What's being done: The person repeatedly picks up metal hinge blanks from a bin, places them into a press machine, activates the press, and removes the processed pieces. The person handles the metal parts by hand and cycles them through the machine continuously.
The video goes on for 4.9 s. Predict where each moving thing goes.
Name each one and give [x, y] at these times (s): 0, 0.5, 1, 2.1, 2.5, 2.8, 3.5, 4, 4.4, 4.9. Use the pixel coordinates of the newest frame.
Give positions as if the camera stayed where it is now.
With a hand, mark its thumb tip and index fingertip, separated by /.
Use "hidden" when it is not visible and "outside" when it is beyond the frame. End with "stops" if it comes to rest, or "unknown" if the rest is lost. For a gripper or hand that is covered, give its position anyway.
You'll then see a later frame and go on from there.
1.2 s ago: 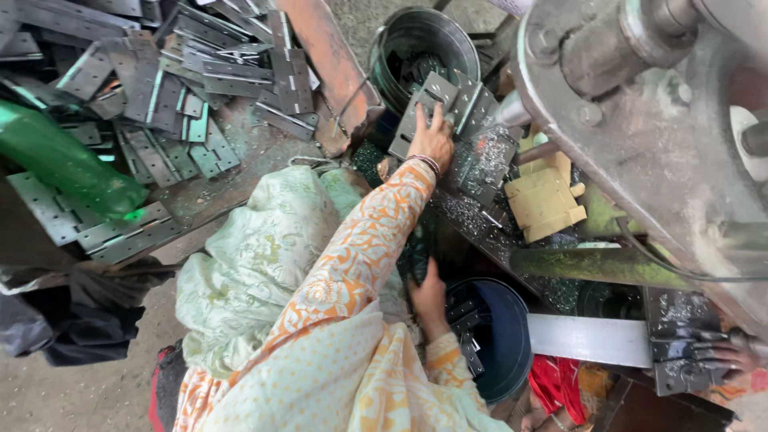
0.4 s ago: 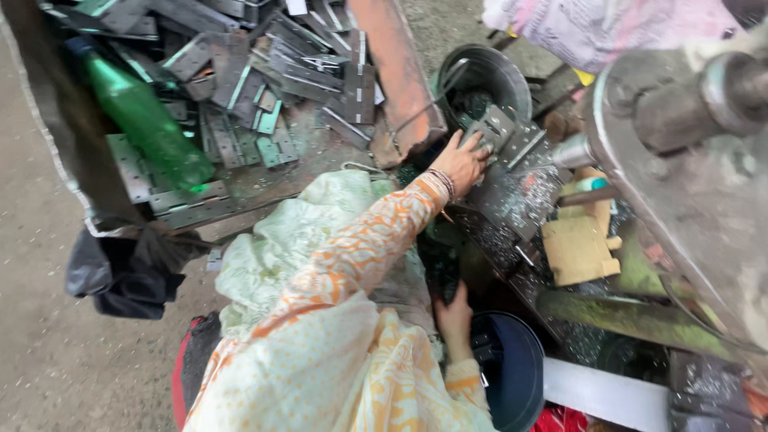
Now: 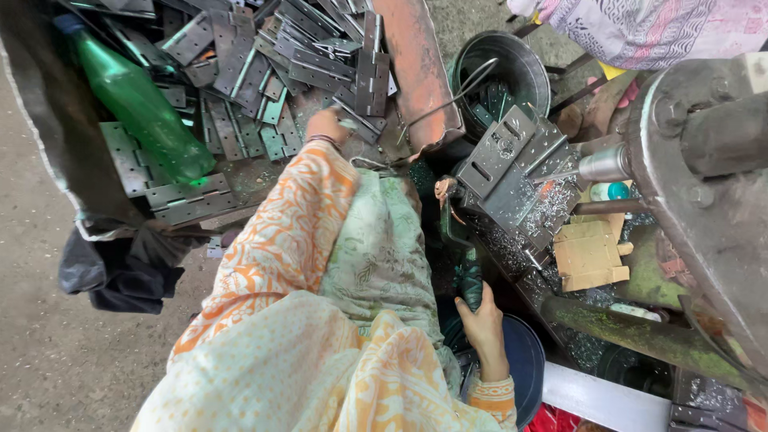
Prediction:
steel hinge: [359, 121] [360, 110] [311, 41] [565, 151] [560, 148] [555, 149] [565, 155] [541, 170] [549, 157] [554, 157]
green-wrapped machine lever: [468, 276] [469, 255] [488, 274] [503, 284] [475, 276] [471, 277] [475, 279] [468, 278] [474, 279] [478, 280]
left hand: [354, 130]/[342, 104] [349, 112]/[310, 94] [313, 93]/[307, 43] [500, 204]/[499, 190] [506, 201]/[497, 189] [508, 203]/[499, 189] [506, 208]/[504, 191] [512, 204]/[509, 187] [513, 192]/[513, 177] [516, 181]/[519, 167]
right hand: [458, 297]/[478, 278] [459, 293]/[479, 274] [464, 294]/[484, 275] [460, 290]/[487, 270] [443, 290]/[471, 272] [445, 287]/[471, 270] [448, 286]/[475, 268] [434, 288]/[461, 272] [446, 290]/[474, 274] [446, 294]/[472, 276]

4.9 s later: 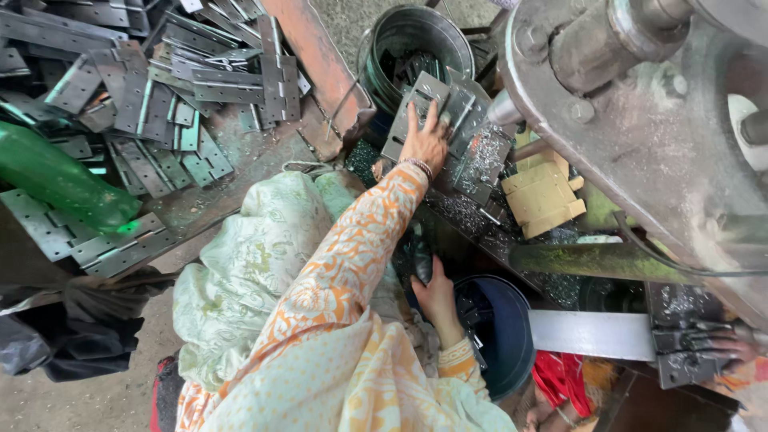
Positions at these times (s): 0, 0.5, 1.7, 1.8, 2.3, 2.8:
steel hinge: [461, 118] [469, 105] [467, 197] [474, 190] [438, 169] [444, 155]
green-wrapped machine lever: [419, 254] [409, 254] [439, 274] [439, 274] [439, 274] [421, 260]
left hand: [441, 150]/[442, 137] [446, 136]/[448, 124] [434, 192]/[437, 181] [441, 184]/[444, 175] [416, 171]/[414, 150] [426, 189]/[422, 176]
right hand: [411, 278]/[431, 253] [396, 273]/[419, 253] [469, 233]/[477, 220] [484, 223]/[492, 213] [447, 208]/[451, 197] [418, 278]/[439, 248]

